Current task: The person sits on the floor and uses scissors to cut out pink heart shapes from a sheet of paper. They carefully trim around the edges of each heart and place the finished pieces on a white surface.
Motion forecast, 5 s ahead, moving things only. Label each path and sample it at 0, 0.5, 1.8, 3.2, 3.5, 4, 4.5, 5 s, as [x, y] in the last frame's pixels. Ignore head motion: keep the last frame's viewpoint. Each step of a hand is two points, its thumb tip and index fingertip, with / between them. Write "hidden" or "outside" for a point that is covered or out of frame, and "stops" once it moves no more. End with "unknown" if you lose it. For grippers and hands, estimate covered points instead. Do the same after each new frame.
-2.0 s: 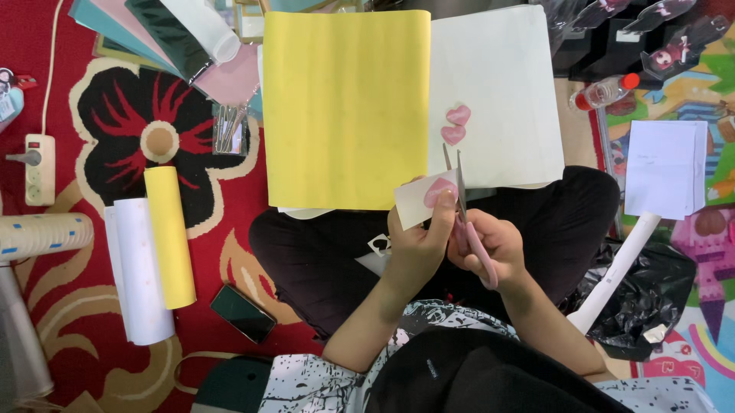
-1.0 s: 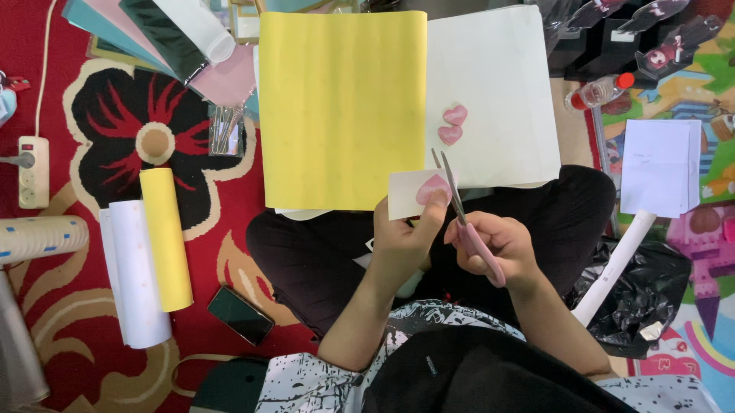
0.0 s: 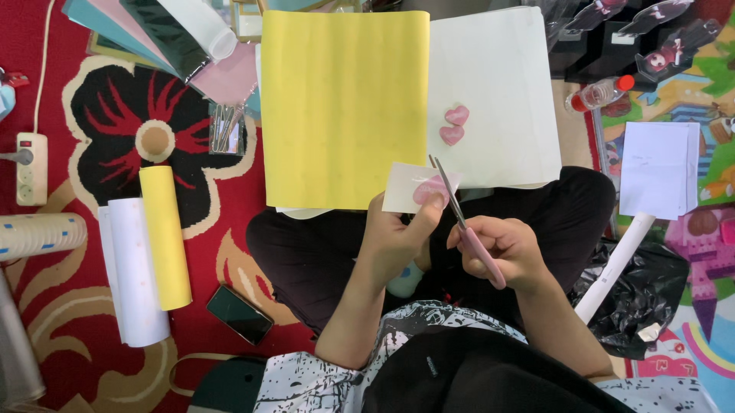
paper piece with pink heart: [423, 190] [421, 189] [421, 189] [439, 206] [437, 204] [435, 200] [440, 195] [443, 177]
left hand: [435, 205]/[435, 210] [434, 203]/[431, 207] [424, 193]/[428, 193] [447, 211]/[440, 220] [444, 210]/[438, 221] [442, 207]/[437, 220] [460, 217]/[447, 235] [437, 194]/[433, 207]

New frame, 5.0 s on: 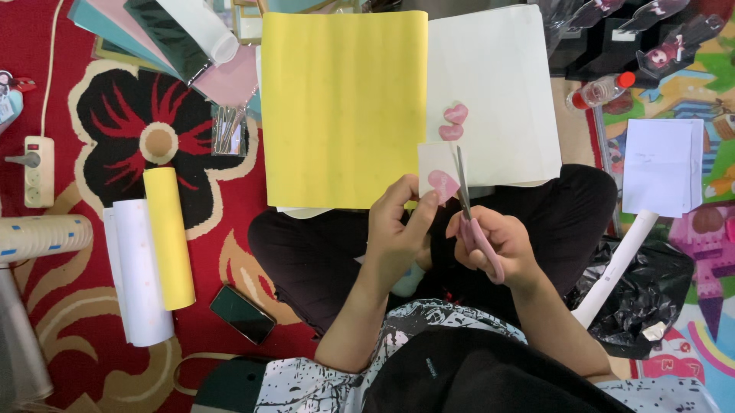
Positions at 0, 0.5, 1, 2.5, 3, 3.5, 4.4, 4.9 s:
pink-handled scissors: [467, 215] [460, 220] [460, 221] [460, 228] stops
paper piece with pink heart: [440, 177] [441, 176] [436, 179] [437, 189] stops
left hand: [434, 194]/[431, 207] [420, 188]/[422, 211] [431, 194]/[426, 208] [440, 199]/[424, 220] [439, 198]/[425, 219] [439, 197]/[422, 221] [440, 201]/[418, 225] [439, 201]/[417, 225]
right hand: [473, 257]/[454, 238] [465, 265]/[446, 246] [463, 266]/[446, 245] [469, 270]/[446, 250] [465, 273]/[445, 253] stops

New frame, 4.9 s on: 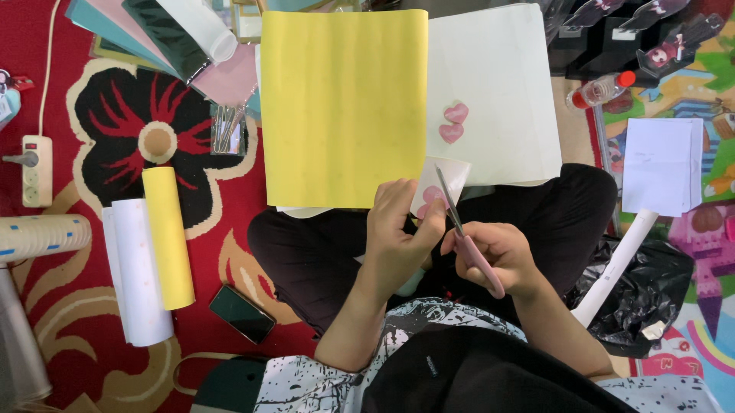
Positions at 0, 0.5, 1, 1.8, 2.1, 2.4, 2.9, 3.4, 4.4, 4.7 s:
right hand: [465, 275]/[446, 253] [459, 274]/[447, 252] [470, 282]/[451, 260] [476, 281]/[456, 259] [467, 281]/[454, 261] [466, 280]/[447, 254] [459, 281]/[442, 248] [458, 282]/[441, 254] [456, 279]/[442, 255] [442, 279]/[436, 255]

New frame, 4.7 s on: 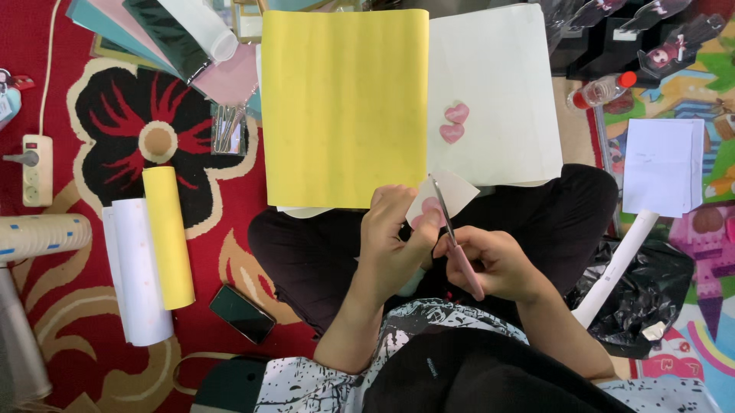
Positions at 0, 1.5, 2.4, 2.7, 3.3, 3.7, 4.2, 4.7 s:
pink-handled scissors: [451, 236] [468, 237] [467, 237] [467, 237] [469, 237] [467, 236] [467, 235] [470, 241]
paper piece with pink heart: [440, 202] [460, 207] [459, 209] [458, 210] [455, 210] [455, 211] stops
left hand: [434, 206]/[421, 229] [456, 211]/[438, 238] [453, 213]/[433, 236] [452, 214]/[431, 236] [452, 211]/[428, 236] [453, 210]/[440, 228] [451, 212]/[440, 222] [451, 210]/[446, 231]
right hand: [443, 279]/[437, 255] [458, 283]/[463, 269] [463, 283]/[461, 266] [464, 281]/[459, 266] [465, 282]/[463, 268] [465, 281]/[460, 266] [457, 275]/[454, 261] [461, 286]/[461, 273]

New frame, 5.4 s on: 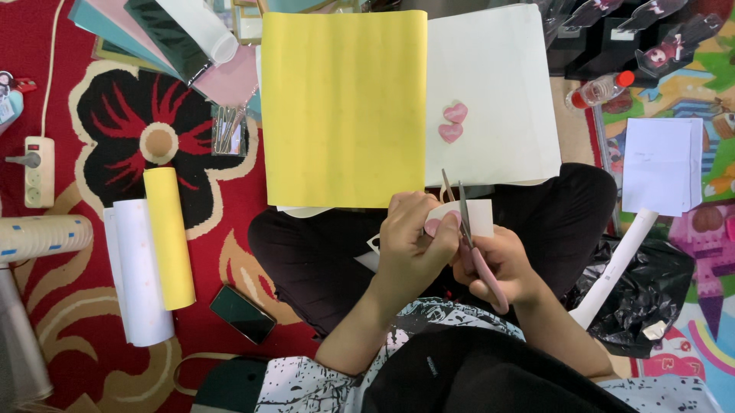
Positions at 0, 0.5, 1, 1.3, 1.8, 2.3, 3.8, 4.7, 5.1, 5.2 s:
paper piece with pink heart: [456, 219] [455, 222] [457, 224] [455, 224] [452, 224] [451, 222] [442, 213] stops
left hand: [453, 214]/[445, 237] [453, 218]/[446, 238] [456, 219]/[449, 235] [455, 219]/[447, 237] [452, 218]/[436, 239] [449, 221]/[434, 238] [444, 212]/[435, 229] [454, 217]/[435, 241] [453, 217]/[427, 241] [452, 218]/[429, 242]
right hand: [464, 290]/[470, 275] [464, 295]/[466, 277] [465, 297]/[467, 280] [464, 299]/[467, 281] [469, 292]/[469, 277] [474, 292]/[460, 267] [462, 286]/[454, 269] [473, 289]/[471, 273] [471, 289]/[467, 272] [471, 289]/[457, 268]

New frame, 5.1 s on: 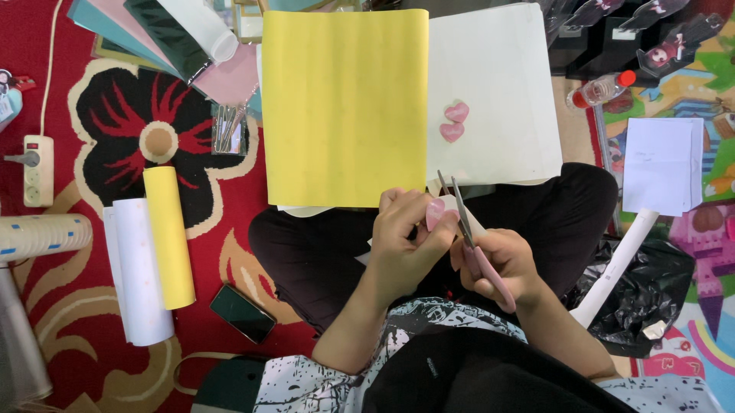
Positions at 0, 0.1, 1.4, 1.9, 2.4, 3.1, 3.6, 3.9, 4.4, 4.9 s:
paper piece with pink heart: [444, 212] [443, 212] [444, 211] [442, 208] [448, 212] [451, 214] [454, 214] [454, 214] [459, 214] [460, 217]
left hand: [454, 216]/[429, 239] [454, 217]/[430, 240] [448, 215]/[435, 231] [451, 214]/[441, 228] [457, 216]/[439, 235] [456, 216]/[436, 236] [457, 216]/[442, 230] [455, 218]/[443, 230] [451, 215]/[438, 227] [463, 217]/[445, 239]
right hand: [473, 288]/[468, 271] [472, 288]/[458, 267] [474, 292]/[458, 272] [478, 288]/[465, 271] [480, 289]/[463, 265] [486, 295]/[471, 273] stops

